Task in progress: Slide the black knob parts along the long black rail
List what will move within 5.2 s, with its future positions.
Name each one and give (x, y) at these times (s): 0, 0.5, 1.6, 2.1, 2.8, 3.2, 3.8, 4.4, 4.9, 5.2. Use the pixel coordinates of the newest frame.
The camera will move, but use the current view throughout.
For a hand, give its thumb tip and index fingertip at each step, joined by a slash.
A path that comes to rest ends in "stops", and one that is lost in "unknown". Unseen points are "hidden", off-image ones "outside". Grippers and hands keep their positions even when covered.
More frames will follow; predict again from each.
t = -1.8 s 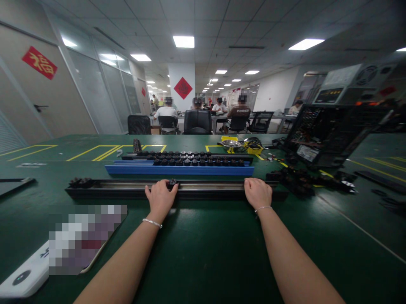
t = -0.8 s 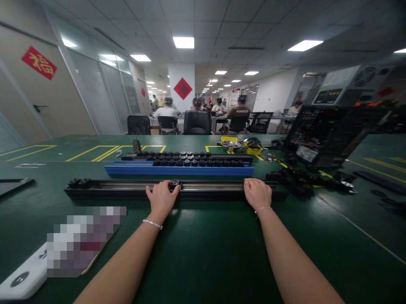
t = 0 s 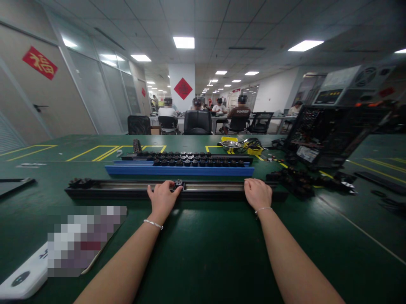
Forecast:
black knob part: (179, 183) (181, 183) (185, 183) (187, 184) (188, 184) (190, 184) (194, 184) (195, 185) stops
left hand: (180, 187)/(174, 186) (181, 187)/(176, 186) (183, 188)/(181, 189) (185, 190)/(183, 188) (186, 191)/(185, 189) (188, 191)/(187, 189) (191, 192)/(191, 188) stops
right hand: (247, 182)/(244, 182) (248, 182)/(243, 182) (248, 182)/(243, 182) (247, 182)/(244, 181) (235, 182)/(232, 178) (213, 194)/(207, 185) (207, 198)/(200, 188) (207, 199)/(199, 189) (209, 199)/(200, 190) (211, 198)/(202, 189)

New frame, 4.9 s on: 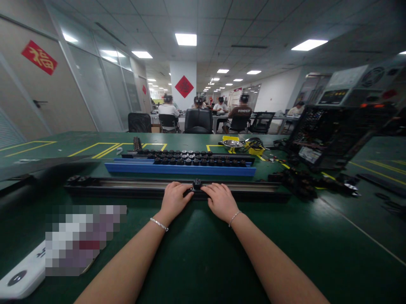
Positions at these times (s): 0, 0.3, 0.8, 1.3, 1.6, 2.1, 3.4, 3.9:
black knob part: (197, 184) (199, 184) (202, 184) (205, 183) (206, 184) (210, 184) (217, 184) (220, 185)
right hand: (210, 198)/(201, 189) (213, 198)/(203, 189) (215, 196)/(206, 189) (217, 195)/(209, 190) (218, 194)/(210, 190) (221, 194)/(213, 190) (216, 186)/(217, 183) (218, 186)/(219, 184)

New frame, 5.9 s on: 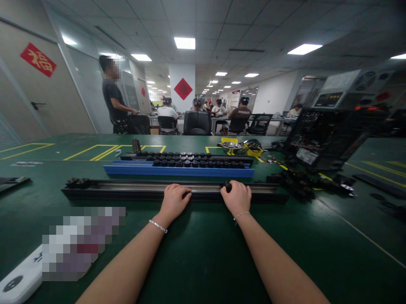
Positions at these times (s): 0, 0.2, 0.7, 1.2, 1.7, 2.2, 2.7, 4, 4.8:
black knob part: (228, 186) (229, 186) (230, 186) (232, 185) (234, 185) (234, 185) (236, 185) (242, 186) (245, 185)
right hand: (225, 187)/(227, 187) (227, 188)/(228, 186) (228, 187)/(230, 187) (229, 187)/(231, 188) (231, 187)/(233, 188) (231, 187)/(234, 189) (232, 187)/(236, 189) (238, 186)/(242, 189) (241, 187)/(244, 189)

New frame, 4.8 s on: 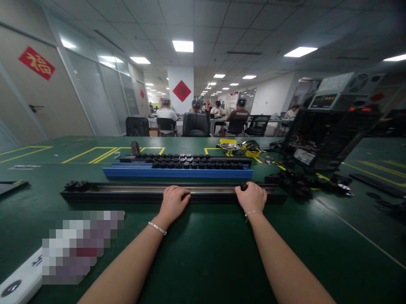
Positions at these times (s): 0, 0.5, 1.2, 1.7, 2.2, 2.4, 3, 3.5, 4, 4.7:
black knob part: (244, 186) (246, 186) (250, 186) (252, 186) (254, 186) (256, 186) (259, 186) (260, 186) (263, 186) (266, 186)
right hand: (240, 188)/(243, 189) (242, 187)/(246, 189) (246, 187)/(249, 189) (247, 187)/(252, 187) (250, 188)/(254, 186) (252, 188)/(256, 186) (254, 188)/(258, 187) (256, 188)/(260, 187) (258, 187)/(263, 186) (261, 187)/(265, 186)

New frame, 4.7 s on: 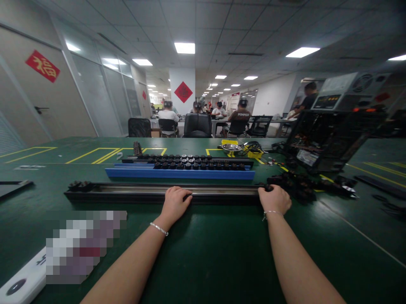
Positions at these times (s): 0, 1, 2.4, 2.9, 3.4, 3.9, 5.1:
black knob part: (268, 187) (274, 188) (280, 188) (282, 188) (285, 188) (286, 189) (295, 190)
right hand: (264, 189)/(268, 187) (267, 189)/(274, 187) (272, 189)/(278, 187) (275, 189)/(281, 188) (277, 189)/(282, 188) (279, 190)/(284, 188) (288, 190)/(294, 190)

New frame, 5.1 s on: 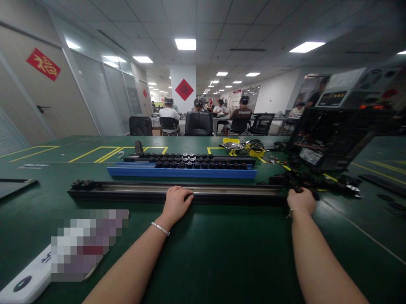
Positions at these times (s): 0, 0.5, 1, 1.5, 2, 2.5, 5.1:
black knob part: (90, 184) (90, 184) (90, 184) (91, 183) hidden hidden (110, 184)
left hand: (192, 196)/(193, 194) (192, 195)/(193, 194) (172, 183)/(168, 174) (102, 183)/(85, 180) unknown

